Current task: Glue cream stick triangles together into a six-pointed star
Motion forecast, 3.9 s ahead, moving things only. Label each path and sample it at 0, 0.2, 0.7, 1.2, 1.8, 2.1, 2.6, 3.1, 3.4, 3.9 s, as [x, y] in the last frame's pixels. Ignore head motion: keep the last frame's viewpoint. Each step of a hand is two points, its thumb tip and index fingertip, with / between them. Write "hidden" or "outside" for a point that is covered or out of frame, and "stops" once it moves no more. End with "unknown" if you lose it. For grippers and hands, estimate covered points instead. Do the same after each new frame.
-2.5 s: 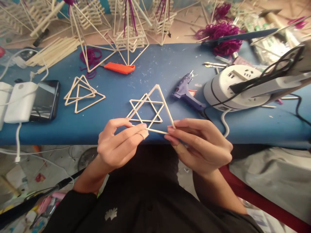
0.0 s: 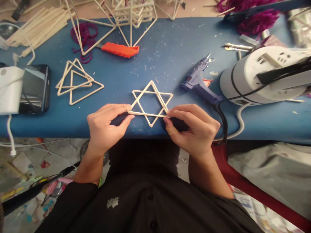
cream stick triangle: [150, 104] [150, 103] [150, 102] [150, 102] [151, 103] [151, 103] [151, 103] [139, 110] stops
cream stick six-pointed star: [151, 104] [151, 104] [151, 104] [151, 103] [151, 104] [151, 104] [151, 104] [139, 112] stops
left hand: [132, 113]/[132, 112] [130, 111]/[133, 113] [130, 111]/[132, 113] [134, 113]/[140, 85] [135, 114]/[142, 83] [130, 116]/[124, 82] [110, 101]/[105, 84] [130, 132]/[113, 108] [113, 109]/[118, 102] [117, 100]/[126, 103]
right hand: [166, 118]/[167, 118] [167, 117]/[167, 117] [168, 117]/[167, 118] [158, 113]/[158, 95] [162, 109]/[157, 98] [181, 110]/[176, 88] [158, 146]/[153, 139] [160, 123]/[159, 117] [161, 109]/[157, 99] [162, 99]/[150, 98]

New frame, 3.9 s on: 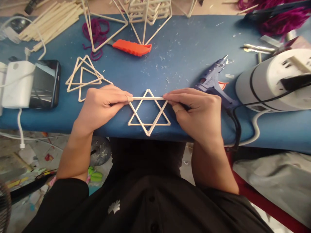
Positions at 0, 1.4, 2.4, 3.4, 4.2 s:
left hand: [127, 99]/[136, 103] [126, 125]/[127, 127] [127, 121]/[128, 122] [112, 119]/[128, 91] [130, 129]/[125, 82]
right hand: [173, 100]/[160, 99] [168, 125]/[166, 125] [166, 126]/[166, 125] [204, 168]/[195, 164] [178, 169]/[180, 176]

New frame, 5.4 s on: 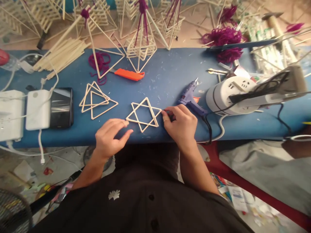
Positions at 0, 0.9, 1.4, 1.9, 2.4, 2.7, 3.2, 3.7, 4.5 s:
right hand: [164, 111]/[165, 111] [155, 122]/[156, 121] [152, 126]/[151, 118] [152, 125]/[148, 121] [152, 125]/[148, 121] [153, 125]/[148, 120] [155, 126]/[149, 125] [154, 125]/[152, 122] [153, 127]/[151, 122]

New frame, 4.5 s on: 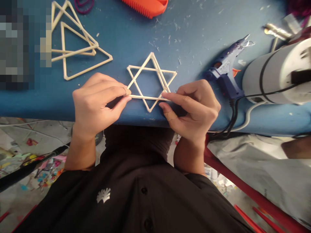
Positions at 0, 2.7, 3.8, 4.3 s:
cream stick six-pointed star: [151, 82] [149, 85] [148, 87] [146, 87]
left hand: [128, 95]/[132, 99] [129, 93]/[127, 94] stops
right hand: [163, 103]/[161, 95] outside [168, 100]/[155, 90] [167, 102]/[154, 93]

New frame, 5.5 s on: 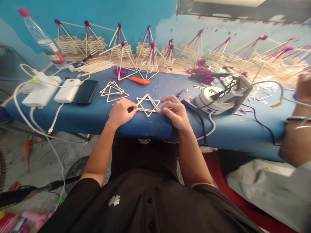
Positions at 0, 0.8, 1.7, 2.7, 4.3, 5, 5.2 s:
left hand: [137, 108]/[137, 109] [137, 108]/[137, 109] [137, 108]/[138, 109] [137, 108]/[138, 109] [138, 108]/[137, 109] [129, 101]/[131, 96] [141, 107]/[135, 99]
right hand: [160, 109]/[157, 111] [164, 114]/[157, 118] [157, 108]/[160, 98] [168, 102]/[170, 103] [230, 126]/[237, 132] [152, 130]/[152, 129] [161, 116]/[161, 116]

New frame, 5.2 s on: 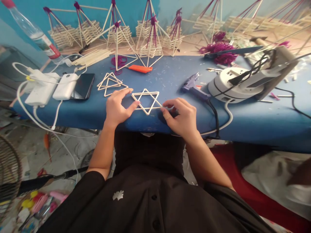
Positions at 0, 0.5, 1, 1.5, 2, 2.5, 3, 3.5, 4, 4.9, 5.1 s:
cream stick triangle: [146, 101] [141, 106] [141, 106] [142, 107] [141, 106] [141, 107] [141, 106] [140, 104] [139, 104] [141, 102] [141, 101]
cream stick six-pointed star: [146, 102] [141, 107] [141, 107] [142, 107] [142, 107] [141, 107] [141, 107] [140, 104] [139, 105] [142, 102] [142, 102]
left hand: [139, 101]/[133, 91] [146, 121]/[139, 90] [145, 119]/[139, 90] [145, 119]/[138, 91] [146, 119]/[138, 90] [144, 118]/[139, 89] [141, 116]/[139, 91] [132, 114]/[130, 95] [132, 114]/[131, 101] [138, 112]/[141, 111] [141, 115]/[141, 112]
right hand: [163, 109]/[162, 109] [153, 102]/[152, 102] [144, 99]/[143, 97] [146, 95]/[145, 95] [145, 97]/[144, 97] [146, 96]/[144, 96] [148, 96]/[144, 97] [155, 102]/[152, 103] [149, 102]/[149, 102] [143, 113]/[144, 111] [147, 110]/[145, 113]

